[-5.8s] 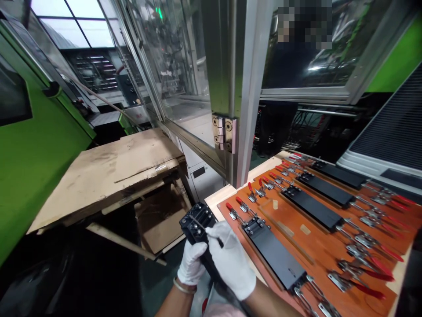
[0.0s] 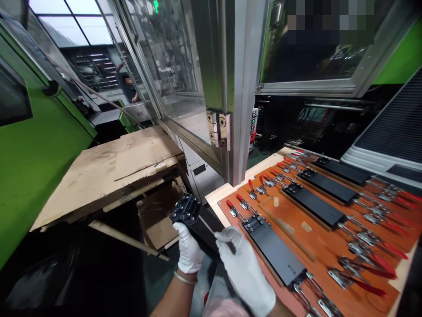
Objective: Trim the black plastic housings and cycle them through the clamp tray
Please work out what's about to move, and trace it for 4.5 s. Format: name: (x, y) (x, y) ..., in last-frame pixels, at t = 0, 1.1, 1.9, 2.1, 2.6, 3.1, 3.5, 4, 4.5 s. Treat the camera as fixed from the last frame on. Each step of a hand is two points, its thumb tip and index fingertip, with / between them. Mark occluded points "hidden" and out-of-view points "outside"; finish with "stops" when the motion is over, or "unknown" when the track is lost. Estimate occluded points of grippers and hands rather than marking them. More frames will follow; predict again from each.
black plastic housing: (201, 231) (211, 242) (211, 240) (212, 241) (215, 243) (207, 238) (206, 240) (208, 237) (209, 236)
thin metal trimming tool: (216, 234) (220, 223) (228, 214) (221, 211) (230, 205) (211, 233) (219, 233) (212, 244) (213, 243)
left hand: (176, 222)/(200, 208) (187, 216)/(212, 211) (185, 219)/(207, 214) (186, 218)/(210, 214) (193, 220)/(212, 215) (186, 217)/(207, 212) (183, 223)/(204, 216) stops
right hand: (220, 240)/(215, 239) (228, 226)/(220, 227) (225, 217)/(222, 225) (216, 218)/(220, 211) (216, 213)/(219, 213) (218, 236)/(212, 245) (223, 234)/(217, 246) (218, 251)/(211, 264) (220, 244)/(213, 254)

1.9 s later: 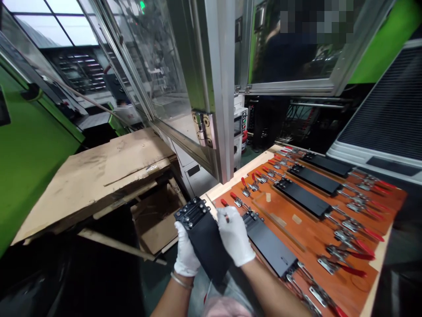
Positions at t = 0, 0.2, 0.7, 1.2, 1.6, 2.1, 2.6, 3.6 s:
thin metal trimming tool: (220, 212) (214, 210) (222, 203) (205, 232) (213, 232) (206, 243) (207, 242) (212, 236)
left hand: (178, 221)/(200, 214) (179, 220)/(203, 214) (187, 221)/(205, 214) (180, 219)/(201, 212) (177, 225)/(197, 216) (178, 223)/(200, 214) (179, 223)/(198, 213) (182, 222)/(200, 213)
right hand: (217, 216)/(215, 223) (209, 217)/(213, 210) (208, 212)/(211, 212) (212, 234)/(206, 244) (216, 233)/(212, 244) (212, 250)/(206, 263) (214, 243)/(208, 253) (216, 239)/(211, 250)

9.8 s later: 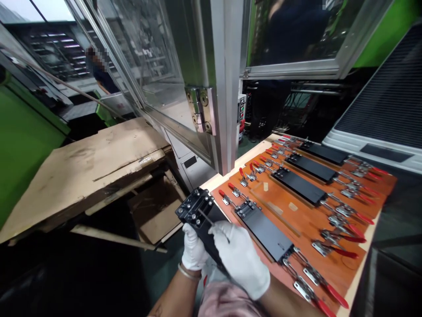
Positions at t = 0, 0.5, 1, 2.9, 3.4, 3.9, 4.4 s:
black plastic housing: (207, 229) (208, 232) (212, 235) hidden hidden (192, 213) (181, 219)
thin metal trimming tool: (214, 225) (225, 212) (227, 198) (220, 194) (198, 235) (205, 239) (222, 236)
left hand: (182, 226)/(204, 211) (181, 227)/(204, 214) (187, 234)/(207, 221) unknown
right hand: (219, 225)/(209, 233) (225, 215)/(220, 227) (218, 206)/(221, 216) (205, 209)/(215, 205) (198, 246)/(194, 243) (212, 243)/(204, 245) (233, 240)/(222, 240)

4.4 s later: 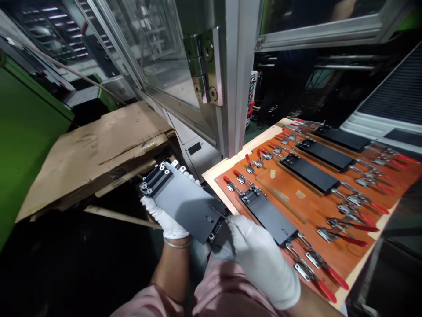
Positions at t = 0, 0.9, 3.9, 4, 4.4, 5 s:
black plastic housing: (185, 203) (161, 204) (196, 205) (197, 206) (198, 204) (166, 199)
thin metal trimming tool: (226, 220) (202, 225) (207, 223) (213, 243) (208, 228) (218, 230)
left hand: (140, 198)/(169, 170) (104, 209)/(135, 170) (185, 186)/(201, 183) (185, 186)/(202, 183) (187, 183)/(206, 182) (139, 193)/(159, 170)
right hand: (236, 224)/(226, 224) (216, 231)/(205, 230) (224, 233)/(213, 239) (222, 235)/(215, 243) (219, 235)/(210, 241) (229, 233)/(216, 236)

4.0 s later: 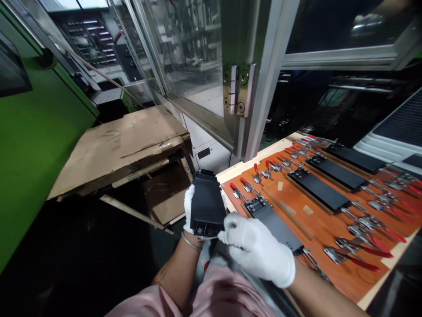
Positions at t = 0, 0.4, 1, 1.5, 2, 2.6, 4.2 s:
black plastic housing: (207, 204) (208, 203) (180, 193) (172, 193) (175, 190) (176, 193) (201, 200)
thin metal trimming tool: (221, 240) (216, 226) (226, 229) (224, 230) (217, 240) (220, 244) (242, 215)
left hand: (197, 184)/(214, 183) (199, 182)/(218, 183) (158, 185)/(177, 167) (152, 186)/(168, 167) (154, 189)/(170, 165) (152, 188)/(167, 168) (178, 186)/(193, 174)
right hand: (230, 233)/(222, 241) (226, 234)/(217, 239) (236, 233)/(224, 234) (234, 234)/(220, 228) (225, 243)/(212, 248) (226, 247)/(215, 256) (226, 221)/(222, 211)

